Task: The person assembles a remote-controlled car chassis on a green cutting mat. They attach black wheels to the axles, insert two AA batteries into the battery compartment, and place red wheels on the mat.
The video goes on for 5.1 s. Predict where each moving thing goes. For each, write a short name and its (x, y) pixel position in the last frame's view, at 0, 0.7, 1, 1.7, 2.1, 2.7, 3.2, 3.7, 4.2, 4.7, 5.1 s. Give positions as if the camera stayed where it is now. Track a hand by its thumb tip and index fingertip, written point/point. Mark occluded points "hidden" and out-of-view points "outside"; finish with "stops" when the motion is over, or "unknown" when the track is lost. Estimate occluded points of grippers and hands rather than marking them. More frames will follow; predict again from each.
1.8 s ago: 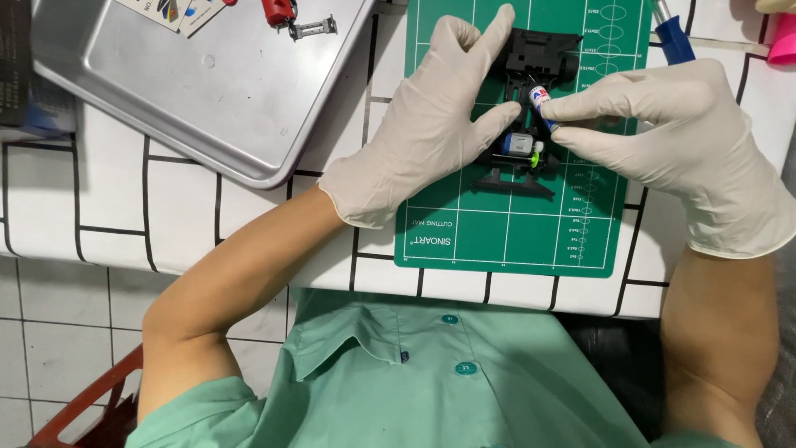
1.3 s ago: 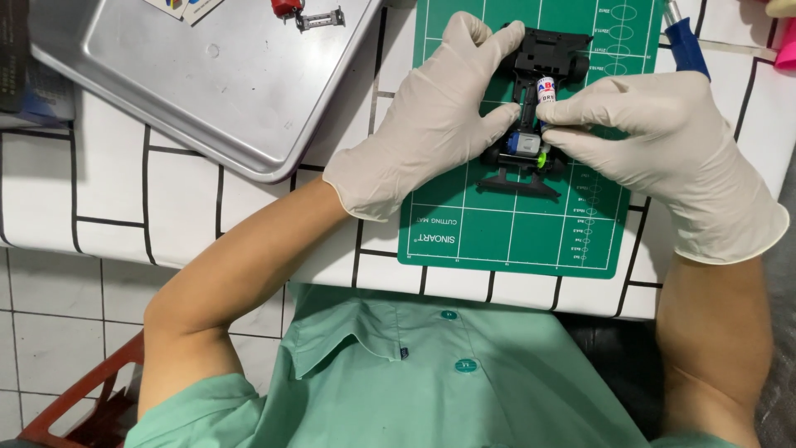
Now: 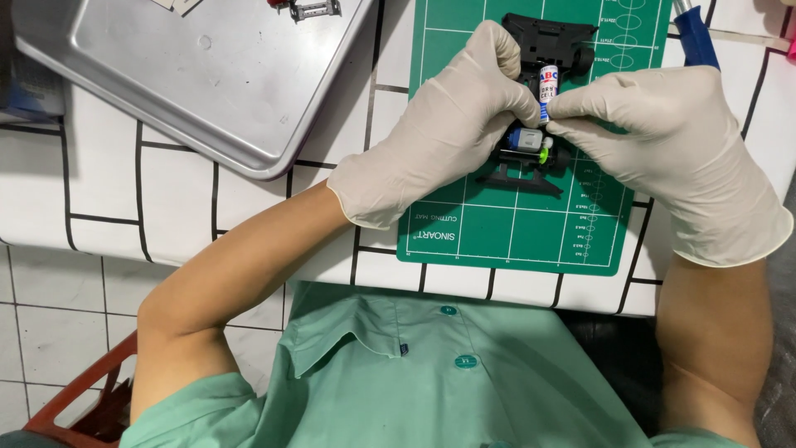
black toy car chassis: (536, 106) (536, 106) (536, 106) (536, 106) (536, 106) (533, 108) (532, 109) (532, 111) (530, 109) (536, 90) (545, 93)
blue and white AA battery: hidden hidden hidden (505, 109) (566, 74) (522, 101) (517, 98) (511, 96) (516, 86) (550, 101) (550, 101)
left hand: (525, 118)/(514, 101) (509, 102)/(542, 48) (483, 58)/(519, 44) (534, 57)/outside (519, 32)/(534, 5) (506, 155)/(507, 100) (502, 156)/(501, 120) (503, 159)/(500, 126) (529, 121)/(508, 43) (540, 105)/outside (543, 122)/(513, 10)
right hand: (543, 123)/(549, 107) (558, 118)/(552, 121) (563, 101)/(560, 103) (499, 111)/(514, 88) (554, 87)/(581, 60) (520, 122)/(535, 92) (526, 112)/(533, 90) (515, 106)/(527, 99) (533, 112)/(529, 100) (600, 54)/(587, 13) (622, 36)/(629, 8)

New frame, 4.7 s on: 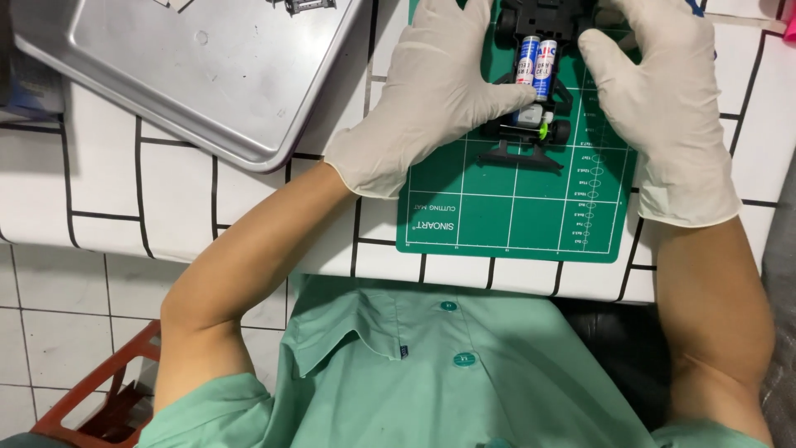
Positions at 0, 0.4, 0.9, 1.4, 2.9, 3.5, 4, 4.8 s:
black toy car chassis: (534, 77) (543, 79) (552, 85) (543, 83) (553, 84) (546, 91) (548, 91) (557, 94)
left hand: (538, 93)/outside (541, 108)/outside (562, 108)/outside (559, 104)/(553, 24) (562, 111)/(565, 72) (566, 113)/(557, 94) (568, 114)/(561, 98) (562, 155)/(566, 99)
right hand: (597, 38)/outside (618, 19)/outside (640, 21)/outside (547, 61)/outside (579, 50)/(597, 14) (569, 52)/(584, 37) (570, 52)/(587, 17) (581, 38)/outside

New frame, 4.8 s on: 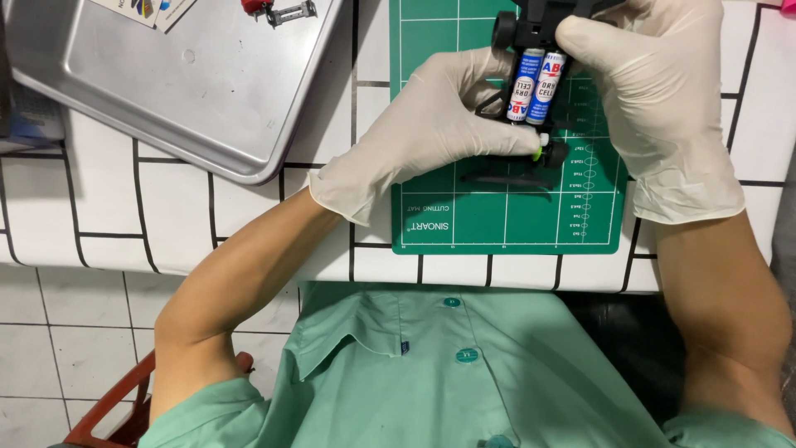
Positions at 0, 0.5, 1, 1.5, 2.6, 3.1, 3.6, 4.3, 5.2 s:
black toy car chassis: (535, 87) (535, 90) (541, 91) (543, 96) (537, 95) (516, 69) (493, 59) (492, 63) (492, 66)
left hand: (543, 148)/(544, 92) (544, 154)/(535, 107) (546, 158)/(543, 102) (547, 117)/(538, 121) (550, 149)/(547, 101) (532, 128)/(528, 73) (515, 101)/(506, 43) (512, 100)/(506, 41) (515, 102)/(509, 52)
right hand: (556, 28)/outside (548, 36)/outside (550, 36)/outside (549, 40)/outside (542, 63)/outside (560, 83)/(552, 16) (539, 125)/(533, 32) (550, 111)/(537, 35) (546, 112)/(531, 40)

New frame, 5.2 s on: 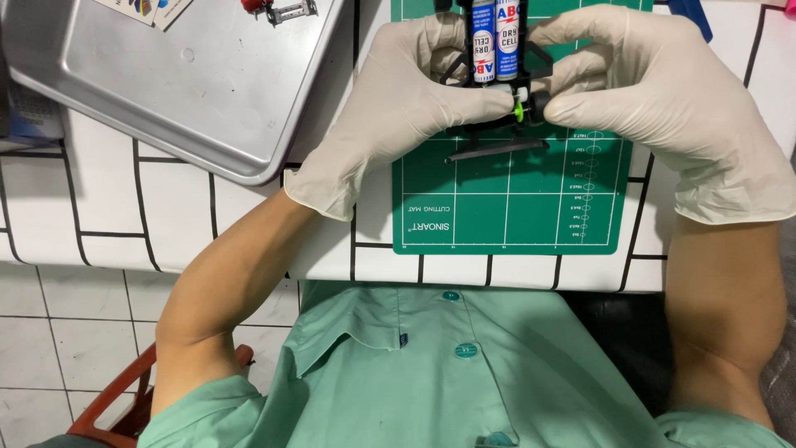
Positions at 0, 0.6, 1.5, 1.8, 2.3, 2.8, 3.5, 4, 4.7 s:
black toy car chassis: (495, 68) (496, 70) (502, 80) (503, 85) (492, 75) (492, 77) (495, 80) stops
left hand: (518, 106)/(513, 56) (519, 111)/(513, 63) (521, 130)/(512, 92) (517, 137)/(512, 100) (511, 119)/(496, 92) (512, 116)/(504, 82) (513, 116)/(508, 83) stops
right hand: (548, 115)/(535, 42) (547, 112)/(535, 40) (533, 96)/(517, 24) (521, 92)/(509, 25) (531, 115)/(513, 50) (533, 137)/(517, 48) (536, 108)/(512, 67) (542, 108)/(528, 54) (539, 108)/(521, 57)

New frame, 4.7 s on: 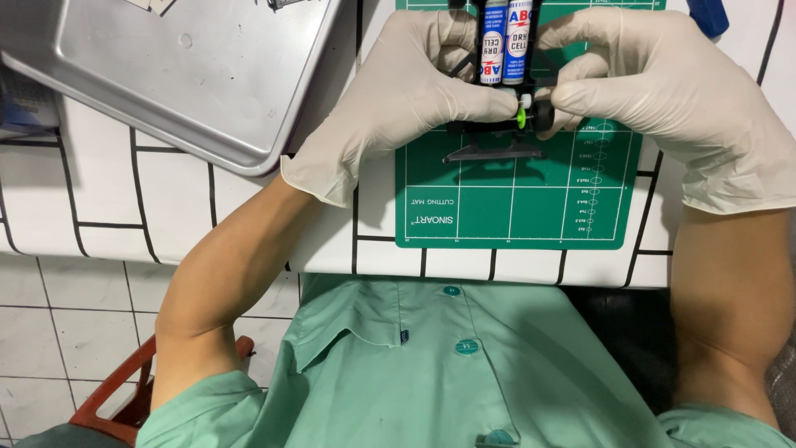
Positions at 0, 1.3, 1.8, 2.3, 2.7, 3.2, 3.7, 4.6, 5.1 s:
black toy car chassis: (502, 72) (503, 71) (508, 73) (506, 68) (519, 73) (524, 64) (519, 52) (505, 70) (501, 80)
blue and white AA battery: (517, 42) (517, 42) (517, 42) (517, 42) (517, 42) (517, 42) (517, 42) (531, 64) (525, 68)
left hand: (523, 110)/(522, 73) (523, 115)/(515, 82) (528, 119)/(518, 90) (524, 112)/(514, 80) (532, 106)/(522, 88) (527, 95)/(523, 72) (526, 103)/(521, 56) (512, 112)/(488, 67) (505, 112)/(489, 12)
right hand: (550, 98)/(531, 45) (550, 99)/(528, 45) (567, 60)/outside (544, 73)/outside (564, 10)/outside (562, 10)/outside (561, 12)/outside (541, 39)/outside (527, 42)/outside

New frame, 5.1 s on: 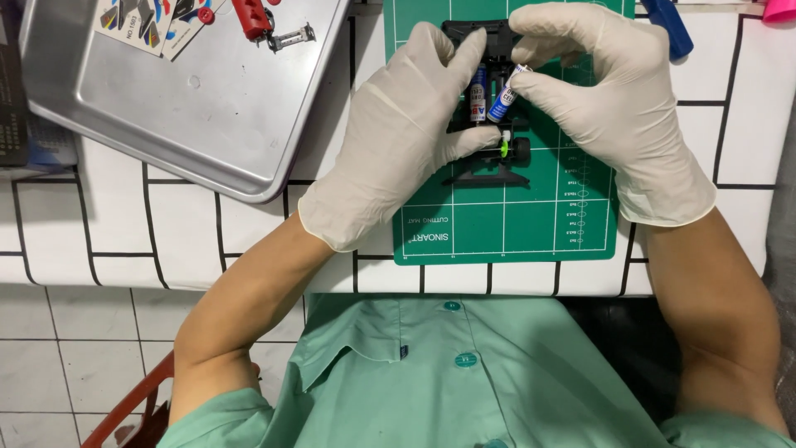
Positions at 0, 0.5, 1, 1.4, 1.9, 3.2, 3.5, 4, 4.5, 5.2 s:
blue and white AA battery: (507, 95) (507, 100) (507, 103) (513, 99) (511, 82) (243, 109) (253, 111) (257, 109) stops
blue and white AA battery: (479, 95) (478, 102) (481, 99) (494, 98) (488, 91) hidden hidden hidden (241, 83) (241, 83)
left hand: (495, 133)/(473, 45) (496, 132)/(481, 55) (508, 122)/(473, 60) (491, 117)/(490, 68) (514, 98)/(510, 17) (266, 23)/(263, 26) (294, 31)/(295, 28) (358, 40)/(366, 29) (483, 69)/(486, 51) (473, 112)/(477, 53)
right hand: (509, 70)/(516, 21) (507, 77)/(515, 16) (505, 77)/(511, 17) (515, 78)/(520, 14) (507, 76)/(536, 5) (599, 14)/outside (591, 11)/(583, 3) (573, 16)/(561, 22) (530, 48)/(539, 48) (519, 70)/(511, 86)

